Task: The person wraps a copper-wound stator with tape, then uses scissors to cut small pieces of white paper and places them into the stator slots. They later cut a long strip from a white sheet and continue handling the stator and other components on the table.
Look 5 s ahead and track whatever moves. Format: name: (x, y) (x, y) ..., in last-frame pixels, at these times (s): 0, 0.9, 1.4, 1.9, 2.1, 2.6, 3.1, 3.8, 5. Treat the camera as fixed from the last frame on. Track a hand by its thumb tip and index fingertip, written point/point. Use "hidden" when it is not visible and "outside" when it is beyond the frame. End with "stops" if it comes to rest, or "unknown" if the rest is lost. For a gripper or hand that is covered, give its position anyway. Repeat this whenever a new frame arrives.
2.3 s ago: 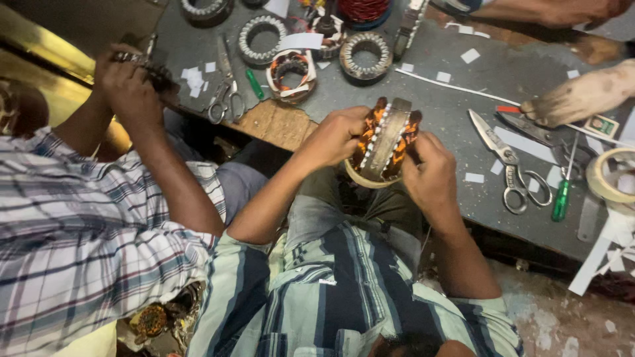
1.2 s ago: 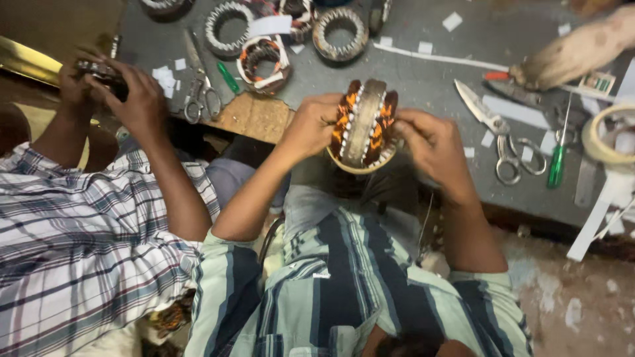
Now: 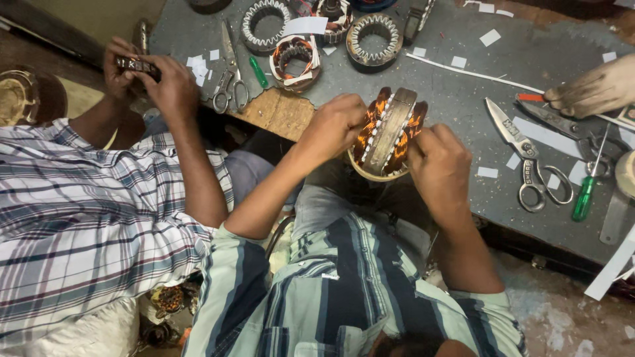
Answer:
large steel scissors: (528, 154) (528, 154) (528, 154) (528, 154) (528, 154) (528, 154) (542, 149) (520, 246) (502, 171)
small white paper piece: (487, 173) (487, 173) (487, 173) (487, 173) (487, 173) (487, 173) (487, 173) (507, 177) hidden
left hand: (359, 127)/(360, 121) (356, 128)/(365, 118) (361, 133)/(356, 128) (362, 123)/(366, 114) (363, 120)/(367, 107) (353, 117)/(359, 100) (485, 201)/(497, 192) (486, 202)/(500, 174) (464, 181)/(487, 166)
right hand: (415, 142)/(419, 143) (410, 141)/(420, 142) (412, 138)/(422, 140) (408, 139)/(421, 102) (409, 136)/(411, 104) (438, 156)/(460, 126) (548, 189)/(562, 183) (479, 257)/(484, 256) (504, 208)/(513, 201)

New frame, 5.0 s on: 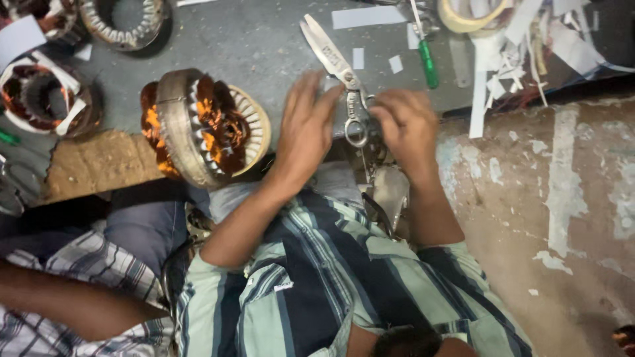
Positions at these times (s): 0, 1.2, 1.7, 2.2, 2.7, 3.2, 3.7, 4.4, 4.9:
large steel scissors: (350, 82) (423, 107) (342, 69) (362, 124) (398, 99) (386, 97) (386, 104) (391, 117) (351, 149)
small white paper piece: hidden (361, 123) (325, 115) (344, 147) (345, 127) (350, 136) (349, 135) (343, 124) (336, 109)
left hand: (325, 115)/(334, 89) (342, 119)/(345, 101) (334, 152)/(322, 121) (334, 153)/(340, 141) (332, 134)/(334, 124) (340, 142)/(341, 133) (338, 139)/(341, 129) (333, 129)/(334, 114) (327, 113)/(329, 95)
right hand: (376, 112)/(378, 102) (387, 135)/(385, 132) (342, 103)/(343, 83) (381, 133)/(381, 121) (352, 129)/(362, 133) (350, 139)/(360, 131) (353, 135)/(359, 129) (352, 141)/(359, 142) (346, 195)/(355, 182)

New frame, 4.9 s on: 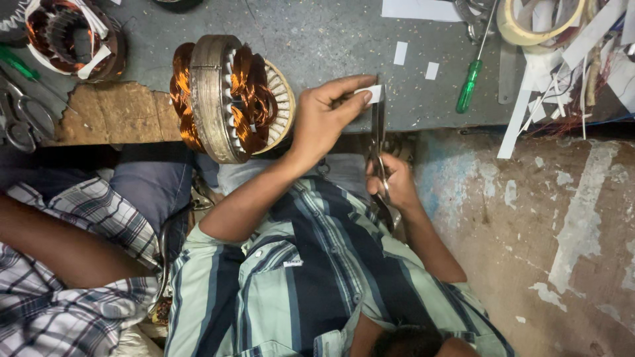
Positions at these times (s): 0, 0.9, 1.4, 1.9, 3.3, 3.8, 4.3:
copper-wound stator: (222, 98) (222, 98) (222, 98) (222, 98) (246, 86) (251, 94) (247, 100)
large steel scissors: (378, 139) (399, 128) (381, 130) (398, 121) (426, 53) stops
small white paper piece: (370, 94) (380, 85) (385, 81) (375, 83) hidden hidden hidden
left hand: (365, 96)/(371, 77) (368, 87)/(365, 64) (380, 82)/(381, 64) (376, 84)/(379, 55) (230, 85)/(217, 79) (230, 84)/(229, 69) (224, 90)/(218, 79)
right hand: (361, 185)/(372, 173) (378, 164)/(380, 167) (365, 180)/(365, 165) (380, 155)/(384, 146) (293, 80)/(292, 73) (295, 83)/(298, 76) (313, 94)/(291, 82)

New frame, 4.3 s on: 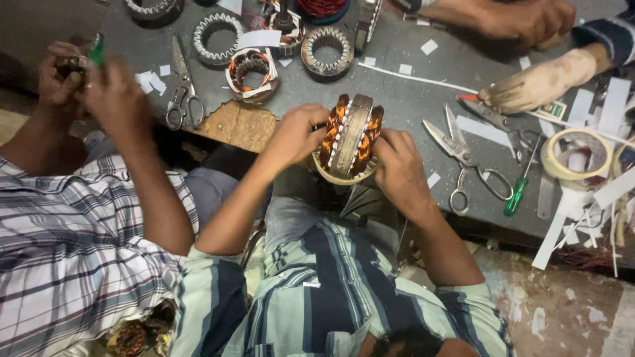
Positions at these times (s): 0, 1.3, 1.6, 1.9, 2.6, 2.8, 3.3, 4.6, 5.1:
copper-wound stator: (350, 136) (373, 144) (371, 138) (370, 143) (375, 151) (376, 149) (369, 150) (352, 148) (371, 160)
left hand: (324, 134)/(324, 126) (338, 154)/(349, 101) (340, 188)/(342, 150) (358, 181)/(349, 160) (338, 180)/(339, 174) (329, 176)/(339, 171) (357, 195)/(334, 178) (350, 182)/(366, 156) (327, 247)/(324, 247)
right hand: (385, 155)/(375, 141) (390, 154)/(392, 134) (376, 186)/(385, 164) (377, 183)/(379, 176) (390, 189)/(387, 182) (389, 179)/(391, 187) (376, 180)/(384, 187) (326, 228)/(325, 212) (331, 243)/(323, 211)

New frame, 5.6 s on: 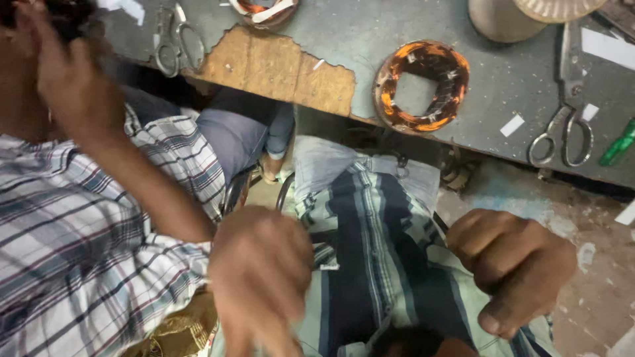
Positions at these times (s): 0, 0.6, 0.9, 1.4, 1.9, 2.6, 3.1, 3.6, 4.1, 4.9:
left hand: (236, 334)/(287, 310) (385, 176)/(392, 173) (379, 157)/(386, 148) (329, 148)/(335, 142) (390, 155)/(400, 149) (391, 156)/(392, 149) (392, 156)/(393, 150) (392, 156)/(395, 146) (395, 167)/(396, 158) (391, 147)/(404, 129)
right hand: (512, 341)/(484, 325) (396, 240)/(390, 229) (403, 166)/(404, 157) (409, 172)/(411, 162) (407, 173)/(408, 162) (403, 167)/(397, 158) (406, 167)/(406, 157) (397, 165)/(392, 152) (393, 164)/(391, 151) (401, 159)/(394, 138)

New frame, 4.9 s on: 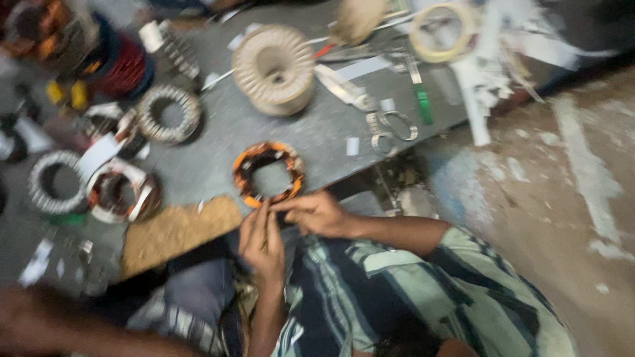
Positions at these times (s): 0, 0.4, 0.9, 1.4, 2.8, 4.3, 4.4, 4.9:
copper-wound stator: (268, 175) (258, 176) (252, 178) (253, 177) (274, 178) (279, 180) (276, 180) (248, 175)
left hand: (271, 217)/(267, 201) (253, 210)/(257, 203) (261, 212)/(255, 201) (258, 207)/(255, 197) (257, 148)/(255, 139) (257, 157)/(250, 156) (257, 156)/(249, 156) (200, 194)/(180, 171)
right hand: (290, 217)/(275, 207) (287, 197)/(285, 189) (271, 203)/(270, 196) (282, 191)/(278, 184) (269, 151)/(266, 144) (266, 155)/(269, 146) (265, 154)/(268, 145) (280, 180)/(273, 148)

